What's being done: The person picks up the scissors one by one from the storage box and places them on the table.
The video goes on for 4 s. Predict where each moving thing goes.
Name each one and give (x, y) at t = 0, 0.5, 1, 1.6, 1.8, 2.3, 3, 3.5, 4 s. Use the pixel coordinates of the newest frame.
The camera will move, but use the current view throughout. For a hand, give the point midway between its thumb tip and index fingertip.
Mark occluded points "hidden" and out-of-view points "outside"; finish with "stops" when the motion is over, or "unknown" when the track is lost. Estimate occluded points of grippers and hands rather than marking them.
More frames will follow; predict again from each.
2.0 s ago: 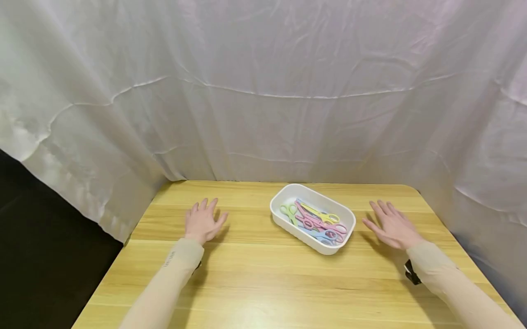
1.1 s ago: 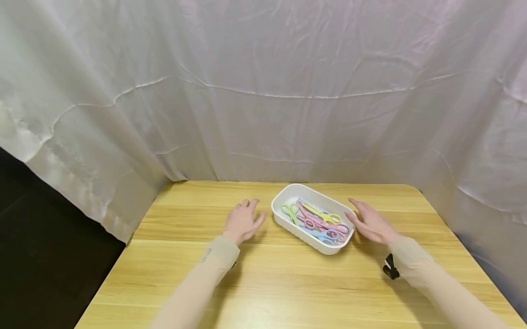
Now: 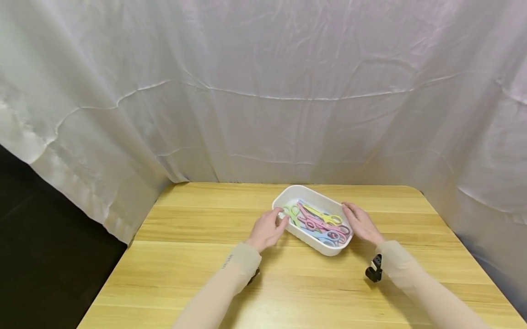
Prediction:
white plastic storage box: (313, 220) (310, 221) (302, 223) (293, 224) (289, 224) (277, 226) (269, 227) (263, 227) (261, 227)
left hand: (288, 214) (285, 213) (278, 208) (267, 207) (264, 209) (252, 209) (246, 211) (242, 217) (239, 215)
right hand: (345, 204) (343, 207) (333, 213) (324, 221) (319, 224) (305, 231) (294, 238) (287, 237) (287, 236)

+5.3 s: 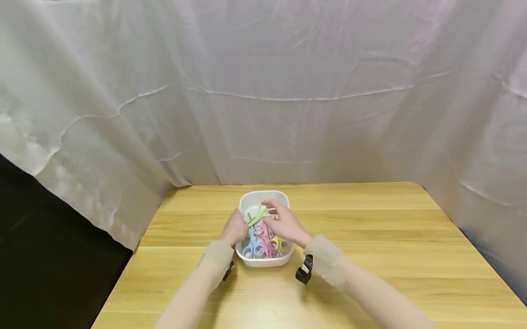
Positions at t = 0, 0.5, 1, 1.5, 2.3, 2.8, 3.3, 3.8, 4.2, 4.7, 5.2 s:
right hand: (264, 211) (259, 203) (256, 209) (258, 217) (260, 222) (266, 224) (267, 223) (268, 218) (269, 216) stops

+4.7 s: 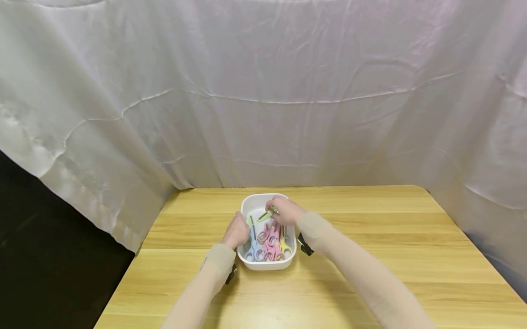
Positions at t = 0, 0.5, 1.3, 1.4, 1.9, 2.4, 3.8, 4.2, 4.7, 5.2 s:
green scissors: (269, 214) (271, 214) (272, 213) (273, 213) (277, 204) (285, 199) (309, 209) (314, 214) (316, 220) (316, 222)
right hand: (270, 215) (270, 216) (271, 215) (271, 215) (274, 210) (282, 205) (309, 208) (313, 216) (315, 224) (316, 226)

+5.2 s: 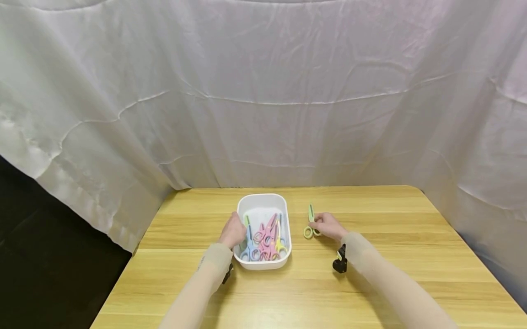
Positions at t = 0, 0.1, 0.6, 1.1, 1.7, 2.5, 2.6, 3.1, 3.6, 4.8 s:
right hand: (311, 225) (312, 226) (313, 227) (313, 229) (317, 228) (319, 230) stops

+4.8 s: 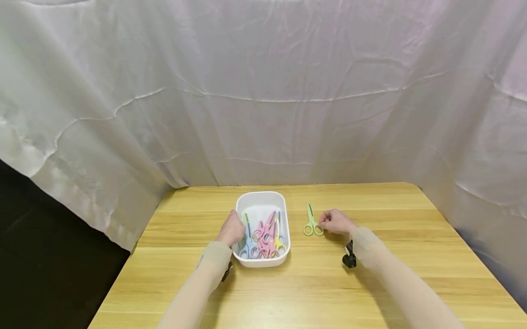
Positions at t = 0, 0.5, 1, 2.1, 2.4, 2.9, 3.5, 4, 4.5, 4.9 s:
right hand: (321, 225) (318, 220) (312, 212) (271, 214) (264, 217) (258, 220) (259, 228) (259, 236) (261, 240) (261, 242)

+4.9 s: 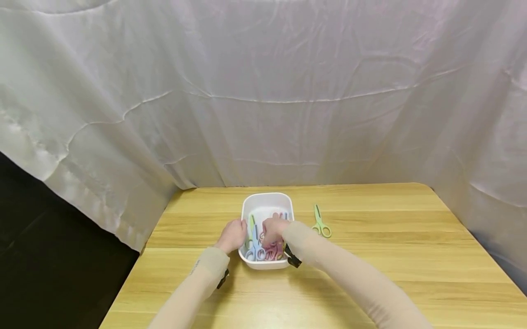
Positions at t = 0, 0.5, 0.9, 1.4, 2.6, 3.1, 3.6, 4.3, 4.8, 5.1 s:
pink scissors: (272, 234) (272, 231) (271, 229) (271, 229) (272, 227) (271, 224) (269, 224) (265, 228) (264, 225) (264, 220)
right hand: (268, 244) (267, 244) (265, 240) (265, 238) (265, 236) (265, 232) (267, 223) (267, 224) (262, 224) (263, 220)

